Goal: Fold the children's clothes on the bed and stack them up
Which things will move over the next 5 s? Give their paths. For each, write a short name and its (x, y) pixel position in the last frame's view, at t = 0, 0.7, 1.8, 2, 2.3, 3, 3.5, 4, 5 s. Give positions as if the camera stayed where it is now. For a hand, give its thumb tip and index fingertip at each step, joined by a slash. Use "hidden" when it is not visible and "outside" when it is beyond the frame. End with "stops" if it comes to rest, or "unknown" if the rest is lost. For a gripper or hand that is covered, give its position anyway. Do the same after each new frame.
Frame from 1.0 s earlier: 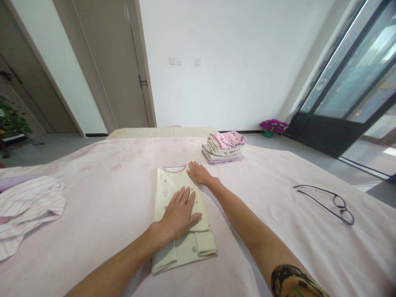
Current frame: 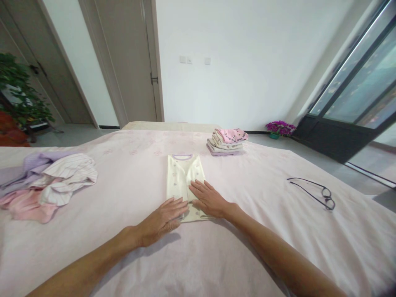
cream patterned child's shirt with purple collar: (187, 188) (187, 188) (187, 188) (187, 188) (188, 189) (188, 188) (186, 172) (186, 172) (185, 182)
left hand: (181, 224)/(191, 210) (153, 203)/(162, 202) (162, 204)/(168, 197) (165, 204)/(170, 203) (166, 203)/(170, 203) (169, 199)/(174, 199) (167, 177)/(169, 180) (172, 175)/(168, 171) (165, 196)/(174, 188)
right hand: (193, 203)/(189, 188) (184, 204)/(185, 205) (212, 195)/(207, 195) (212, 197)/(207, 198) (211, 197)/(207, 197) (208, 197)/(199, 194) (203, 171)/(200, 175) (202, 173)/(204, 163) (206, 206)/(196, 188)

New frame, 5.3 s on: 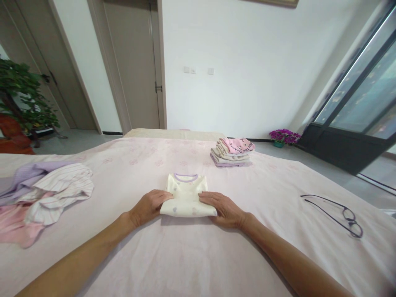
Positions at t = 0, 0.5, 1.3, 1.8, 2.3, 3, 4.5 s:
cream patterned child's shirt with purple collar: (187, 197) (186, 202) (187, 188) (187, 190) (190, 204) (188, 204) (241, 141)
left hand: (169, 209)/(175, 202) (166, 209)/(169, 204) (169, 183)/(164, 185) (172, 185)/(169, 182) (163, 203)/(170, 206) (175, 221)/(183, 210) (182, 197)/(187, 194)
right hand: (211, 215)/(200, 201) (207, 214)/(200, 206) (202, 187)/(206, 186) (203, 190)/(203, 188) (213, 203)/(208, 202) (193, 228)/(189, 202) (242, 139)/(242, 137)

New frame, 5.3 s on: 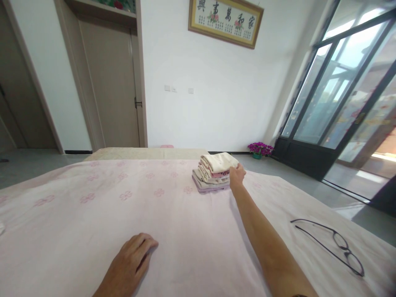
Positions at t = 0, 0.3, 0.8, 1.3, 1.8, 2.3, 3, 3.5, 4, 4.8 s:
left hand: (152, 253)/(158, 247) (152, 255)/(159, 247) (153, 255)/(159, 247) (150, 255)/(159, 250) (150, 258)/(159, 250) outside/(133, 268) (63, 290)/(86, 264) (60, 290)/(83, 265) stops
right hand: (231, 165)/(234, 160) (207, 166)/(210, 159) (199, 169)/(203, 160) (206, 163)/(207, 158) (204, 226)/(203, 210) (247, 262)/(247, 241) (249, 251)/(250, 238) stops

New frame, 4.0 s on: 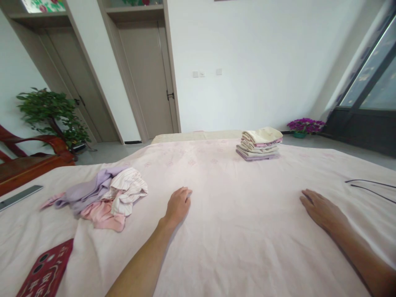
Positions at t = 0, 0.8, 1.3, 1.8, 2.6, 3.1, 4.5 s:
white and pink striped child's pants: (128, 189) (128, 189) (128, 189) (120, 191) (168, 187) (195, 197) (206, 194)
left hand: (187, 198)/(192, 192) (187, 198)/(192, 192) (189, 198)/(194, 192) (153, 190)/(151, 183) (208, 184)/(207, 180) (190, 189)/(191, 185) (179, 168)/(180, 173)

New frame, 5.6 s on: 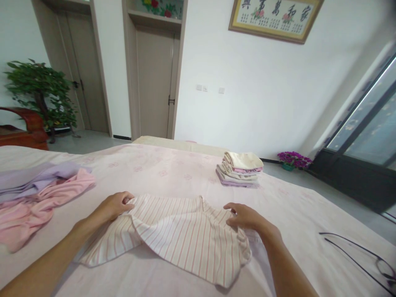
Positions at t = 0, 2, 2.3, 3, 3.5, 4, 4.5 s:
white and pink striped child's pants: (184, 231) (196, 209) stops
left hand: (131, 205)/(132, 202) (143, 163)/(140, 158) (158, 171)/(158, 167) (193, 184)/(196, 179) (177, 179)/(178, 172) (180, 174)/(178, 170) (202, 194)/(204, 185)
right hand: (232, 223)/(224, 212) (231, 184)/(232, 189) unknown

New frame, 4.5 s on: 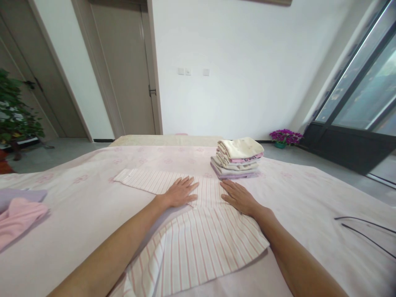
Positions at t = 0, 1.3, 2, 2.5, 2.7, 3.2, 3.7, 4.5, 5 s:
white and pink striped child's pants: (192, 215) (187, 219) (182, 220) (187, 214) stops
left hand: (197, 197)/(198, 184) outside/(69, 291) outside unknown
right hand: (223, 196)/(220, 184) (250, 210)/(258, 220) (253, 216)/(256, 206) (258, 213)/(259, 204) (232, 202)/(230, 188) (230, 209)/(228, 196) (218, 209)/(218, 195) stops

